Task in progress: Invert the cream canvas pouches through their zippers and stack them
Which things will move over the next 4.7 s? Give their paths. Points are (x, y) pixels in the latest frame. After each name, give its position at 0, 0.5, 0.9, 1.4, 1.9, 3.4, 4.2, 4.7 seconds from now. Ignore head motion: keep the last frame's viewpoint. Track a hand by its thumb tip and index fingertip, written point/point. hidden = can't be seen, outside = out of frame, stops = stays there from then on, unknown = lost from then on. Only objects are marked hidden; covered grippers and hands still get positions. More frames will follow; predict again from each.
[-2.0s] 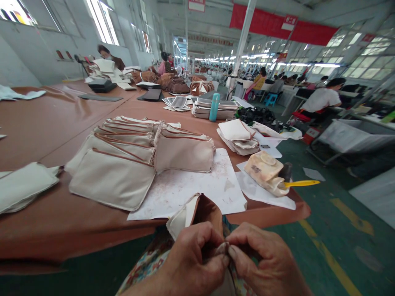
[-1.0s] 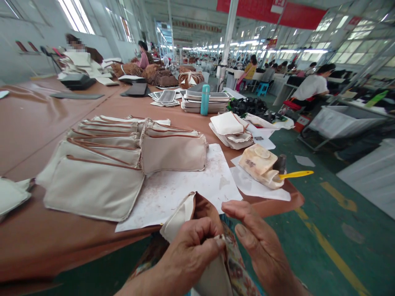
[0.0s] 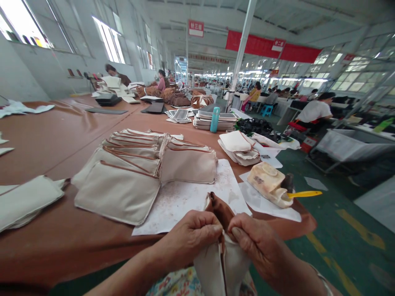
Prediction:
cream canvas pouch with brown zipper: (221, 257) (224, 261) (225, 260) (226, 261) (225, 265) (235, 275) (230, 279) (232, 287)
left hand: (229, 229)/(218, 245) (230, 233)/(219, 250) (232, 232)/(218, 248) (232, 233)/(221, 248) (229, 252)/(227, 248) (242, 256)/(229, 253) (237, 239)/(222, 258) (230, 264)/(223, 277)
right hand: (234, 233)/(232, 243) (234, 242)/(236, 252) (232, 241)/(238, 251) (239, 240)/(238, 249) (240, 243)/(237, 254) (232, 250)/(235, 248) (243, 253)/(244, 271) (248, 269)/(246, 274)

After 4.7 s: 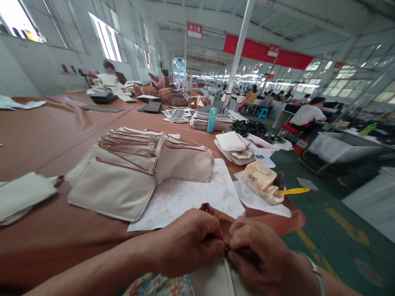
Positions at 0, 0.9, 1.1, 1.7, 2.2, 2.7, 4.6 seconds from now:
cream canvas pouch with brown zipper: (222, 267) (222, 271) (227, 278) outside hidden hidden (199, 222)
left hand: (221, 249)/(215, 260) (232, 255)/(219, 261) (235, 259)/(220, 265) outside unknown
right hand: (237, 252)/(235, 255) (230, 248)/(237, 258) (236, 252)/(242, 260) outside unknown

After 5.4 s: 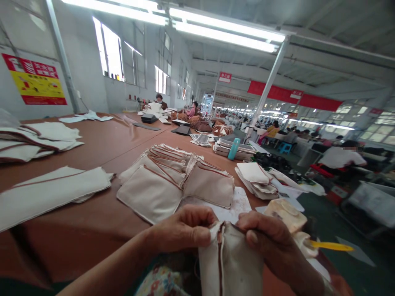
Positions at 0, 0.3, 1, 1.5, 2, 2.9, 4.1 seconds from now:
cream canvas pouch with brown zipper: (227, 259) (227, 291) (241, 281) (239, 263) (233, 259) (230, 261) (235, 271)
left hand: (213, 233)/(215, 240) (246, 285)/(237, 265) (243, 252)/(240, 262) (238, 241)/(237, 247) (225, 232)/(230, 243) (223, 224)/(223, 233) (243, 246)/(230, 258)
right hand: (246, 237)/(239, 239) (250, 262)/(242, 254) (250, 242)/(245, 255) (244, 246)/(244, 247) (237, 239)/(238, 243) (232, 240)/(235, 246) unknown

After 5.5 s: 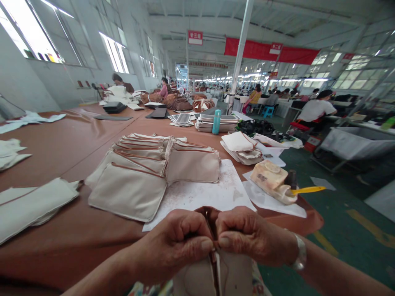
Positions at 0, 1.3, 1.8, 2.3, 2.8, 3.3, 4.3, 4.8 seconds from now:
cream canvas pouch with brown zipper: (213, 267) (208, 267) (206, 270) (208, 274) (209, 278) (211, 278) (213, 284) (221, 289)
left hand: (216, 247)/(206, 260) (216, 242)/(206, 250) (213, 249)/(216, 252) (217, 257)/(221, 260) (220, 263)/(220, 271) (221, 267)/(223, 274) (222, 280)/(227, 290) (232, 294)/outside
right hand: (220, 247)/(232, 254) (205, 231)/(218, 247) (230, 242)/(221, 245) (230, 247)/(227, 262) (229, 250)/(226, 266) (247, 245)/(242, 263) (231, 258)/(226, 268) (255, 289)/(240, 291)

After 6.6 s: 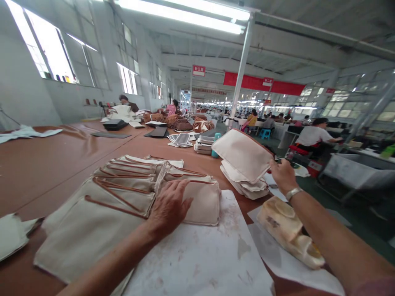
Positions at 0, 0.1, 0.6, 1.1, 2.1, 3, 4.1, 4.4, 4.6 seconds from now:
cream canvas pouch with brown zipper: (243, 155) (242, 165) (245, 169) stops
cream canvas pouch with brown zipper: (194, 201) (188, 202) (188, 202) (187, 228) outside outside outside outside outside
left hand: (189, 197)/(190, 183) (198, 189)/(199, 178) (196, 196)/(198, 199) unknown
right hand: (267, 156)/(269, 155) (253, 177)/(255, 172) (245, 200)/(242, 198) outside/(196, 269) outside outside outside outside outside

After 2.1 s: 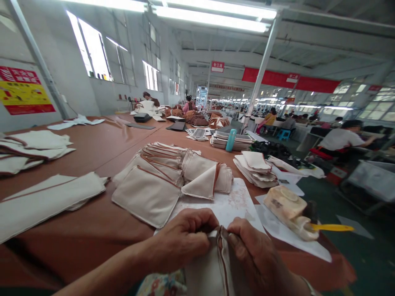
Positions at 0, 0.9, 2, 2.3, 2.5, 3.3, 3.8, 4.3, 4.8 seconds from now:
cream canvas pouch with brown zipper: (216, 265) (227, 270) (229, 278) (230, 280) (230, 280) (231, 285) (232, 283) (231, 279) (229, 284)
left hand: (205, 250)/(216, 244) (225, 239)/(221, 250) (230, 246)/(226, 256) (232, 248)/(228, 257) (232, 249)/(230, 256) (233, 248)/(229, 258) (235, 244)/(232, 255) (233, 250)/(231, 256) (233, 258)/(229, 261)
right hand: (231, 238)/(225, 244) (225, 241)/(233, 249) (237, 240)/(235, 250) (236, 245)/(236, 253) (237, 243)/(235, 252) (240, 250)/(239, 255) (237, 247)/(240, 256) (235, 247)/(236, 256) (235, 251)/(232, 254)

